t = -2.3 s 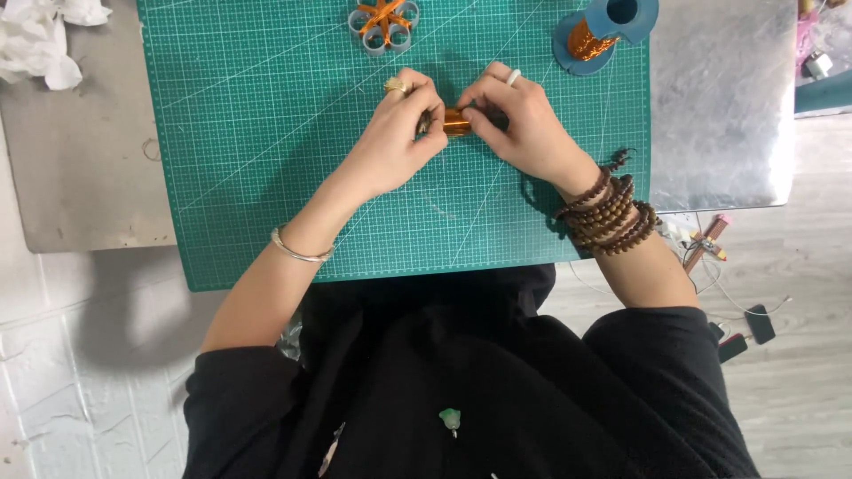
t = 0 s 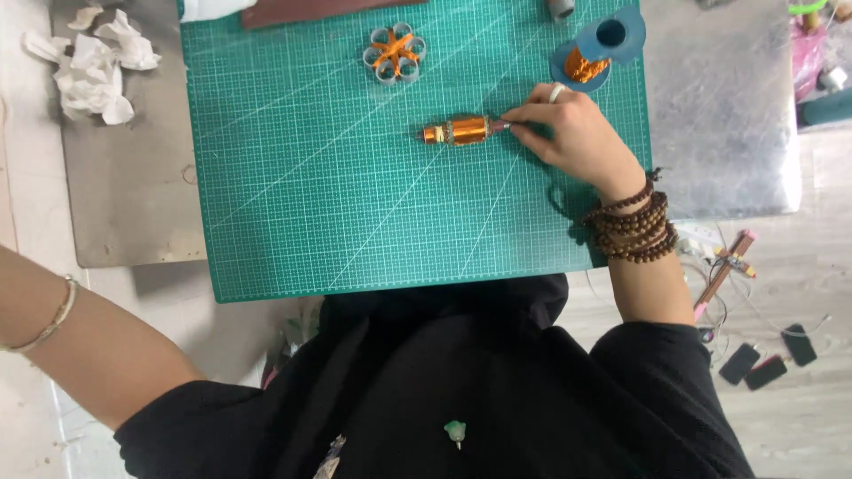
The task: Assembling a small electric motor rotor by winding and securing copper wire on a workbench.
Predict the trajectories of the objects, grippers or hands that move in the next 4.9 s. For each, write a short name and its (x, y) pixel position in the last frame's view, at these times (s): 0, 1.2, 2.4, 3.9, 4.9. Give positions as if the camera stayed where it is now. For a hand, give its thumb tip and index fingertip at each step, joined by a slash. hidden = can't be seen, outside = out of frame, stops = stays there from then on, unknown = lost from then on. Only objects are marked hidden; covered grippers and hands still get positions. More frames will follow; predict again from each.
copper-wound motor rotor: (465, 130) (465, 122) (461, 123) (452, 118) (477, 115)
left hand: outside (440, 124)/(441, 126) (444, 128)/(442, 128) (431, 126)/(434, 113) (187, 72)/(201, 76)
right hand: (511, 130)/(500, 118) (499, 125)/(494, 101) (481, 131)/(489, 119) (528, 119)/(543, 131) (524, 85)/(543, 88)

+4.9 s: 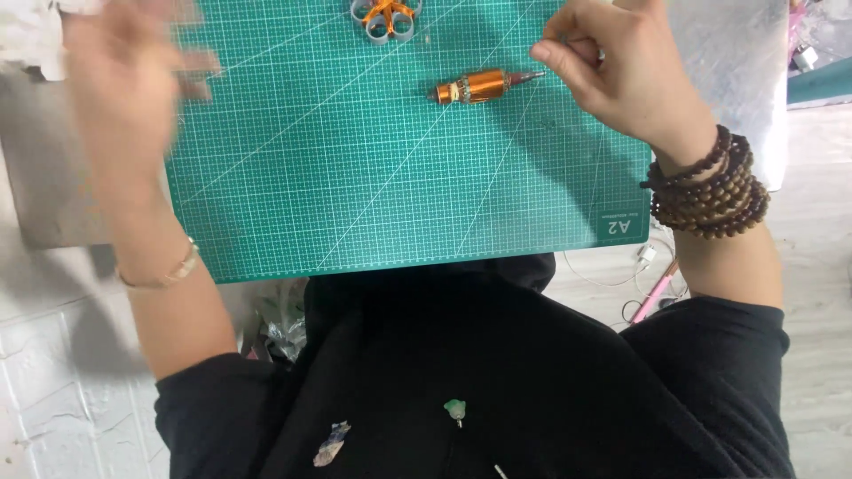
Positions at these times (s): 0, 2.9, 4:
copper-wound motor rotor: (481, 87) (454, 119) (446, 113)
left hand: (143, 23)/(159, 30) (427, 107)/(417, 106) (408, 89)/(396, 95)
right hand: (533, 54)/(553, 58) (705, 140)/(708, 68) (424, 106)/(425, 101)

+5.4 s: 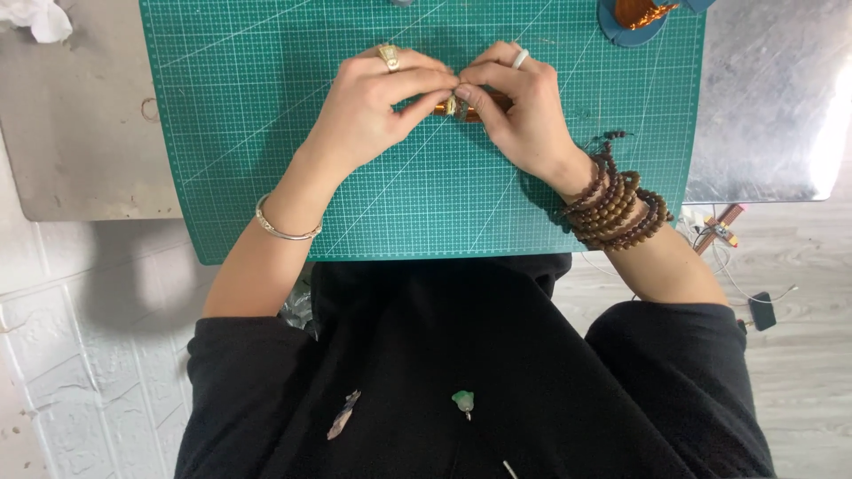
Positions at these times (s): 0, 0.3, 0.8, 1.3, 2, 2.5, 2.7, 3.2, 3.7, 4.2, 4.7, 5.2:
copper-wound motor rotor: (477, 109) (477, 105) (472, 104) (472, 97) (474, 106) (477, 95) (476, 91) (469, 95) (478, 89) (475, 93) stops
thin strand of wire: (526, 33) (520, 40) (565, 42) (509, 30) (498, 39) (496, 30) (504, 25) (499, 32) (498, 29) (421, 55) (394, 66) (358, 33)
left hand: (449, 90)/(455, 86) (446, 88)/(446, 83) (442, 86)/(446, 77) (441, 80)/(441, 81) (440, 70)/(443, 73) (441, 71)/(444, 70) (441, 72)/(441, 72) (438, 62)/(440, 60) (444, 81)/(449, 50) (346, 9)/(365, 4) outside outside
right hand: (456, 87)/(454, 85) (453, 92)/(455, 87) (465, 76)/(465, 72) (457, 72)/(460, 66) (460, 74)/(492, 35) (463, 92)/(489, 83) (447, 83)/(461, 78) (440, 95)/(438, 82) (453, 76)/(454, 84) (466, 78)/(466, 95) (460, 79)/(460, 92) (445, 92)/(447, 84)

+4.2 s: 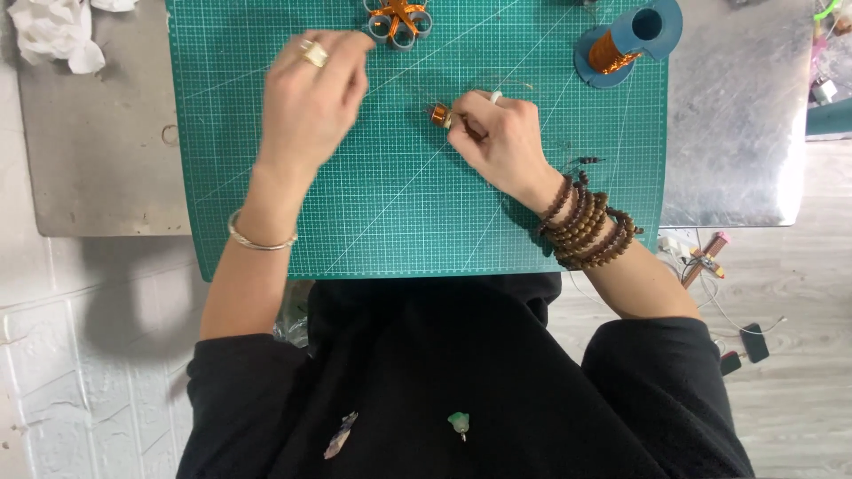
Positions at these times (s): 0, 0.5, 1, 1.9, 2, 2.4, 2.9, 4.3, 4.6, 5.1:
copper-wound motor rotor: (467, 126) (468, 128) (464, 131) (461, 138) (463, 135) (469, 133) (470, 138) (476, 137) (477, 154) (478, 166)
thin strand of wire: (419, 93) (396, 101) (366, 74) (472, 87) (467, 74) (463, 85) (477, 94) (518, 93) (532, 184) hidden
left hand: (356, 54)/(372, 51) (332, 40)/(328, 27) (255, 16)/(256, 19) (423, 107)/(438, 84) (430, 108)/(431, 99) (360, 100)/(364, 107) (361, 112)/(365, 118) (426, 133)/(431, 119) (431, 163)/(422, 155) (447, 214)/(414, 184)
right hand: (459, 114)/(459, 128) (454, 114)/(454, 125) (440, 125)/(442, 118) (446, 144)/(451, 138) (455, 149)/(454, 138) (473, 145)/(472, 119) (490, 132)/(494, 109) (554, 215)/(555, 222) (592, 209)/(591, 206) (507, 177)/(507, 153)

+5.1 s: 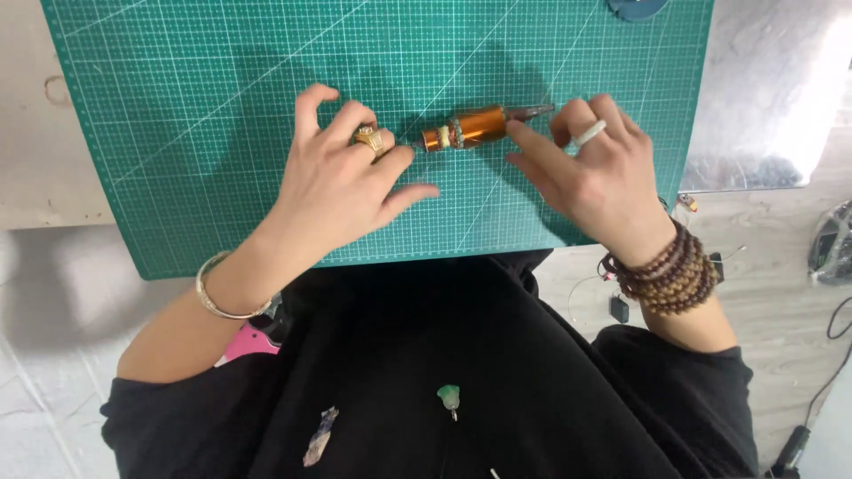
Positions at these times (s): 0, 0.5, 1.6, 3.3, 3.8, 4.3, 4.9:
copper-wound motor rotor: (477, 126) (467, 99) (475, 83) (504, 86) (506, 76) (541, 94) (521, 103)
left hand: (440, 189)/(397, 151) (407, 157)/(388, 157) (300, 49)/(290, 58) (504, 84)/(506, 84) (503, 81)/(498, 82) (630, 135)/(624, 137) (709, 68)/outside
right hand: (514, 141)/(517, 113) (493, 113)/(503, 74) (602, 93)/(596, 94) outside unknown

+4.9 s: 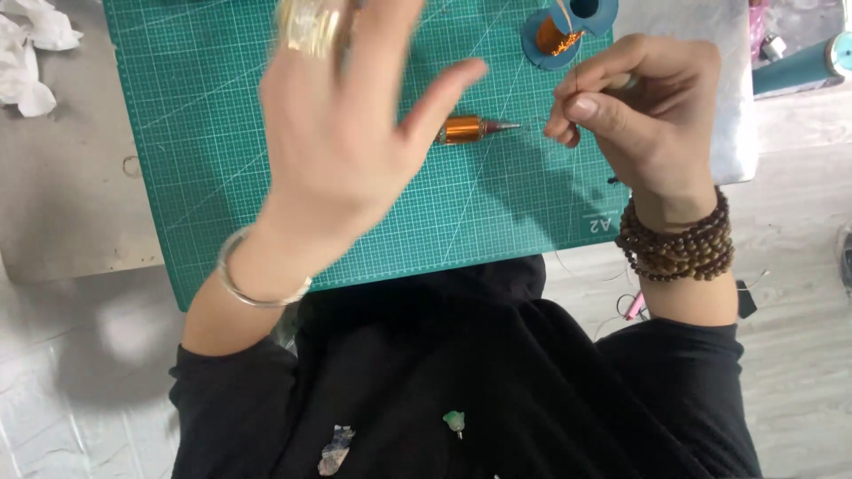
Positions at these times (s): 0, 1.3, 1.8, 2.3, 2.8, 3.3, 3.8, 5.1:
copper-wound motor rotor: (459, 129) (459, 129) (459, 129) (459, 129) (459, 134) (429, 139) (436, 135) (435, 136)
thin strand of wire: hidden hidden hidden (589, 105) hidden hidden hidden (485, 69)
left hand: (475, 57)/outside (470, 249)/(465, 255) (558, 254)/(574, 252) (650, 211)/(677, 216) (636, 260)/(655, 271) (600, 310)/(617, 296) (441, 134)/(437, 122) (419, 150)/(417, 148)
right hand: (572, 101)/(570, 92) (740, 53)/(737, 57) unknown

